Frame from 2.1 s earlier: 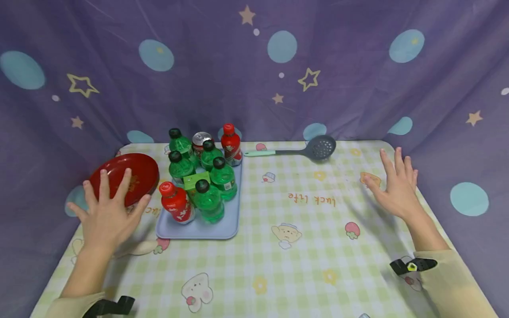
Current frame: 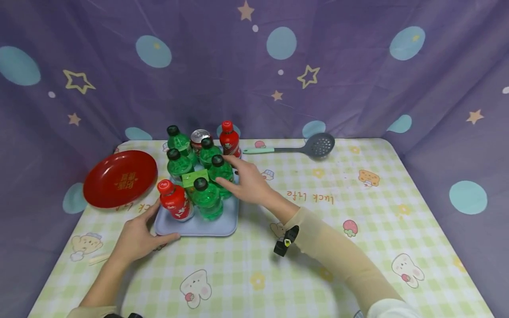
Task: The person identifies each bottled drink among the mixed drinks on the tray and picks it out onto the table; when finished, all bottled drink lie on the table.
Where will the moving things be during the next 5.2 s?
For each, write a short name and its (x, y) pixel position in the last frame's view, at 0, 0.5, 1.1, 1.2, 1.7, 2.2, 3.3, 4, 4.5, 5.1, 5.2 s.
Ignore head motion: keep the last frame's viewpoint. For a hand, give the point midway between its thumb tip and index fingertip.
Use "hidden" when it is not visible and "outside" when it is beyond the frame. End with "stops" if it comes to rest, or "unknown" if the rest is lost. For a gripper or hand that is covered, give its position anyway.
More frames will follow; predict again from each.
green soda bottle: (222, 178) (223, 177) (244, 155) (248, 153) (265, 150) (273, 150) stops
right hand: (213, 168) (214, 168) (235, 146) (240, 144) (257, 140) (265, 140) (261, 127) (224, 146) (206, 167) (197, 187) (197, 188)

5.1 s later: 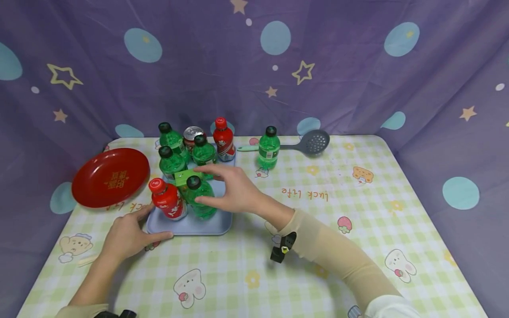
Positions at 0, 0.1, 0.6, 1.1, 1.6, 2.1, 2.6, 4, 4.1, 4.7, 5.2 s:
green soda bottle: (201, 199) (201, 199) (200, 198) (199, 199) (206, 197) (222, 180) (252, 161) (301, 143) (301, 144) stops
right hand: (190, 186) (189, 187) (188, 192) (189, 194) (196, 192) (214, 173) (244, 154) (294, 136) (294, 137) stops

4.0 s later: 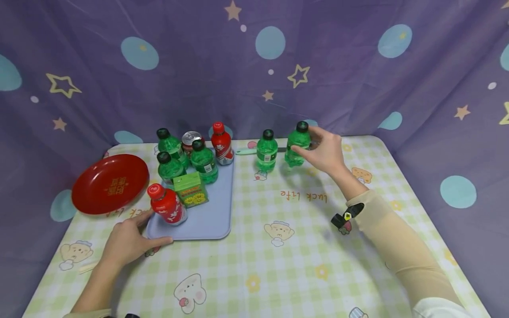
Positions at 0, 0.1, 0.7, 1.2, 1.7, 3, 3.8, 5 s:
right hand: (291, 139) (292, 139) (293, 141) (293, 143) (292, 143) (262, 109) (212, 118) (212, 136)

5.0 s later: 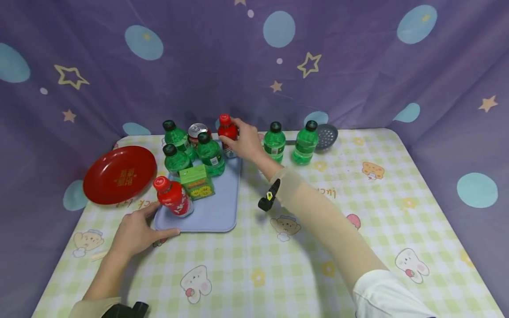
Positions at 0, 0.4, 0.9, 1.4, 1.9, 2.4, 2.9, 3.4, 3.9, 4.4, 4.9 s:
red drink bottle: (228, 136) (229, 129) (231, 113) (264, 92) (301, 85) (337, 90) (353, 107) (354, 124) (348, 135) (342, 143) (341, 142)
right hand: (218, 129) (218, 123) (220, 104) (250, 85) (291, 76) (329, 80) (346, 97) (349, 115) (342, 129) (336, 135) (336, 134)

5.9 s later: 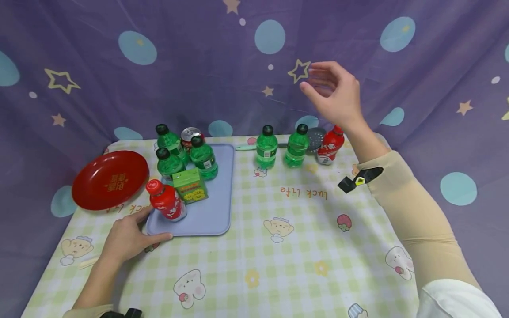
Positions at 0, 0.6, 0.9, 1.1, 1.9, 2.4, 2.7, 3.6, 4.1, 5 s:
red drink bottle: (166, 201) (166, 201) (166, 201) (166, 201) (166, 201) (166, 201) (166, 200) (183, 195) (225, 178) (274, 167)
right hand: (299, 77) (202, 98) (170, 127) (159, 148) (155, 179) (152, 189) (147, 190) (167, 181) (215, 162) (269, 151)

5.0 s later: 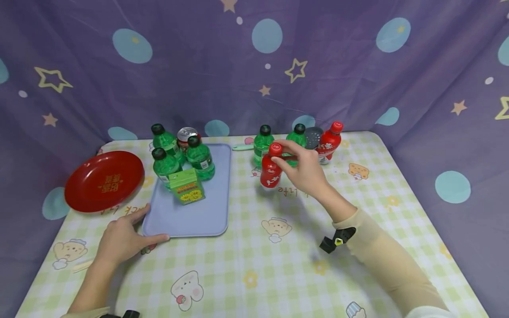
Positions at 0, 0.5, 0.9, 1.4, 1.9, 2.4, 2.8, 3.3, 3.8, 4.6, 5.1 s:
red drink bottle: (272, 167) (297, 164) (314, 164) (332, 163) (347, 155) (352, 146) (355, 143) (355, 142) (354, 142) (359, 141) (359, 141)
right hand: (267, 151) (295, 149) (314, 149) (334, 145) (350, 137) (357, 128) (359, 125) (359, 124) (357, 119) (275, 84) (225, 92)

